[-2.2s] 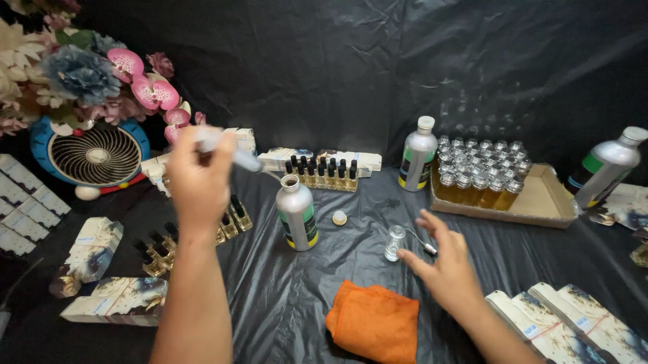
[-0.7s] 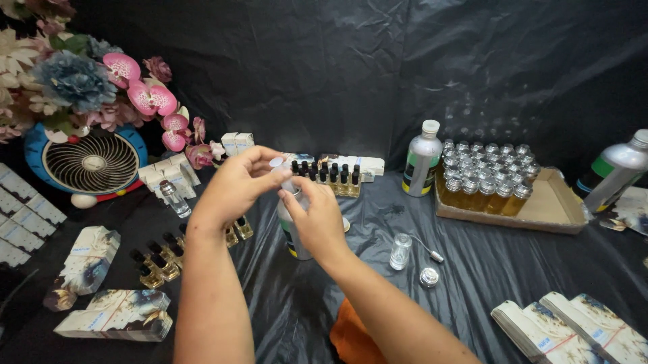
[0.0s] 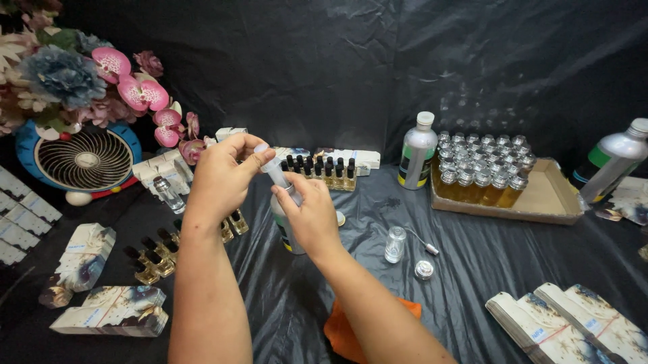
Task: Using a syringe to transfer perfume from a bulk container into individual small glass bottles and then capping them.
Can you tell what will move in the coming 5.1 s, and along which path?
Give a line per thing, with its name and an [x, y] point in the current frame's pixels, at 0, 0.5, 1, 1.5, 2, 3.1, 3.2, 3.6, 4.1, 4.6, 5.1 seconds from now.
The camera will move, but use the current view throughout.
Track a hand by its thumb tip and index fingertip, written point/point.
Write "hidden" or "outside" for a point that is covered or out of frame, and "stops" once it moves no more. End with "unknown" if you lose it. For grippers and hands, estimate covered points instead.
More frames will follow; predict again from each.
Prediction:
clear plastic syringe: [278, 177] [276, 174] [272, 170] [267, 164] [263, 159] [261, 149] [251, 140] [210, 124] [211, 122] [219, 121] [219, 121]
left hand: [271, 150]/[269, 149] [268, 143]/[264, 143] [261, 134]/[258, 137] [254, 128]/[251, 133] [247, 123]/[245, 129] [275, 163]/[266, 137] [268, 151]/[254, 127] [228, 125]/[197, 126] [228, 123]/[196, 125] [236, 125]/[209, 122] [235, 125]/[208, 124]
right hand: [274, 189]/[281, 177] [274, 190]/[282, 178] [274, 190]/[282, 177] [276, 191]/[282, 177] [276, 191]/[282, 178] [277, 198]/[292, 161] [281, 200]/[301, 158] [382, 215]/[395, 179] [382, 257]/[403, 215] [386, 257]/[400, 221] [386, 256]/[399, 221]

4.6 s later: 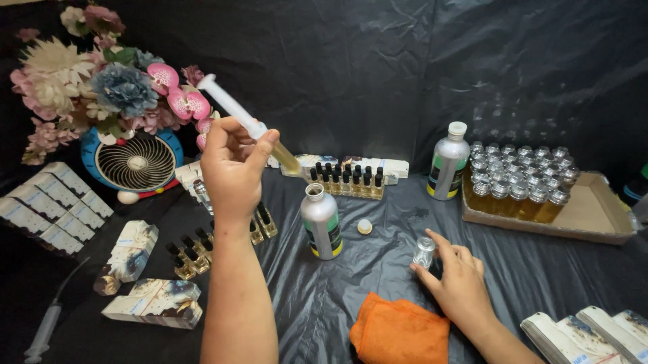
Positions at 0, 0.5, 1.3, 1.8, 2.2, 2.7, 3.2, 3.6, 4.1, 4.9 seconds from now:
clear plastic syringe: [258, 131] [258, 131] [221, 128] [276, 131] [352, 149] [370, 158] [388, 181] [388, 190] [385, 194] [386, 195]
left hand: [273, 135]/[249, 132] [272, 135]/[248, 134] [234, 125]/[206, 127] [284, 128]/[263, 129] [362, 148]/[344, 147] [384, 158]/[364, 152] [397, 183]/[389, 168] [329, 159]/[389, 186] [331, 155]/[380, 194] [339, 156]/[382, 192]

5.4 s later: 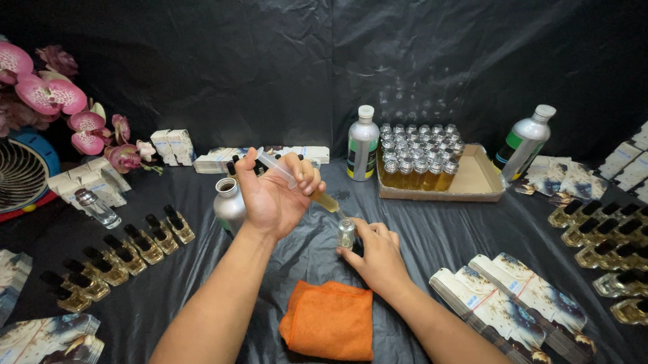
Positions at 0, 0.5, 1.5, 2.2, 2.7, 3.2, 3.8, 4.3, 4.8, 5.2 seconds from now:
left hand: [247, 147]/[295, 180] [250, 148]/[297, 171] [258, 152]/[296, 163] [263, 153]/[297, 163] [265, 155]/[298, 161] [269, 154]/[297, 154] [271, 154]/[296, 154] [274, 156]/[297, 153] [276, 158]/[297, 153] [278, 160]/[297, 154]

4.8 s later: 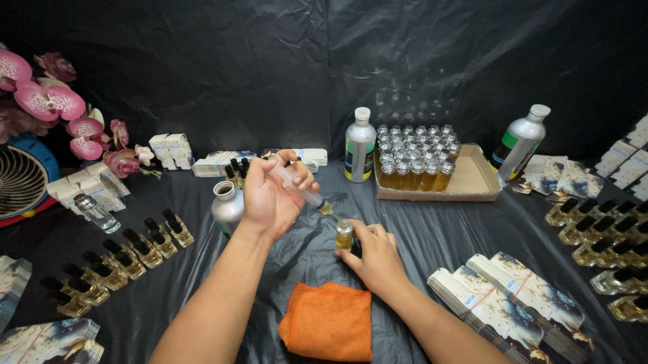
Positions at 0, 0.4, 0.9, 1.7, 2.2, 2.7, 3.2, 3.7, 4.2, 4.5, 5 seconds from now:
clear plastic syringe: [302, 188] [303, 189] [304, 189] [305, 189] [305, 190] [306, 190] [313, 187] [314, 177] [299, 167] stops
left hand: [273, 161]/[294, 156] [275, 162]/[294, 156] [276, 162]/[294, 156] [279, 165]/[294, 157] [281, 166]/[294, 157] [284, 167]/[294, 157] [323, 188]/[310, 158] [329, 184]/[316, 144] [315, 164]/[295, 150] [312, 162]/[290, 151] [312, 162]/[290, 151]

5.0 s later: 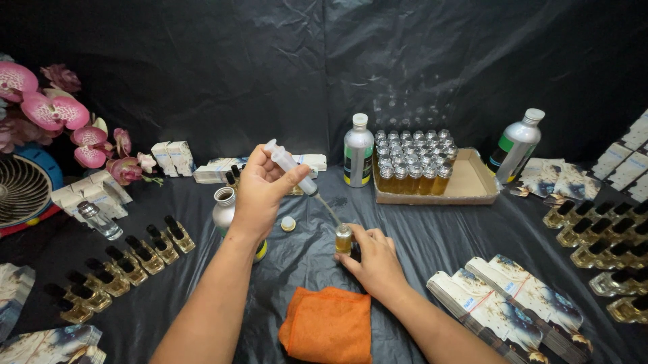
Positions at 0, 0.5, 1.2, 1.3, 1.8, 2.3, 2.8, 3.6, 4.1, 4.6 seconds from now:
clear plastic syringe: [295, 171] [274, 160] [89, 144] [80, 147] [174, 149] [208, 168] [210, 174] [218, 185] [215, 188] [212, 186]
left hand: [310, 167]/[288, 157] [286, 156]/[268, 146] [98, 133]/[65, 127] [90, 136]/[52, 129] [183, 150]/[153, 131] [215, 172]/[205, 148] [216, 177]/[203, 145] [215, 172]/[210, 168] [209, 168]/[207, 169] [204, 160]/[200, 163]
right hand: [338, 259]/[345, 229] [338, 260]/[345, 226] [336, 259]/[346, 221] [336, 259]/[346, 221] [335, 252]/[356, 206] [304, 257]/[316, 206] [213, 208]/[226, 172] [212, 201]/[221, 186] [211, 203]/[220, 191] [210, 204]/[219, 192]

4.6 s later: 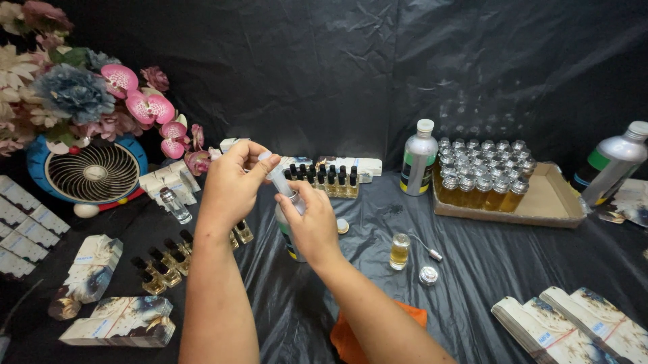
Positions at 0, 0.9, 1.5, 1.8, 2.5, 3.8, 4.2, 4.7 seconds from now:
clear plastic syringe: [279, 180] [277, 177] [275, 176] [275, 175] [269, 160] [251, 142] stops
left hand: [275, 155]/[271, 157] [271, 147]/[266, 153] [267, 144]/[262, 149] [265, 143]/[259, 148] [280, 169]/[270, 146] [256, 142]/[220, 100] [257, 142]/[220, 99] [259, 142]/[209, 93]
right hand: [276, 197]/[284, 187] [277, 197]/[287, 187] [277, 198]/[285, 187] [278, 198]/[288, 186] [285, 207]/[298, 175] [427, 243]/[430, 217] stops

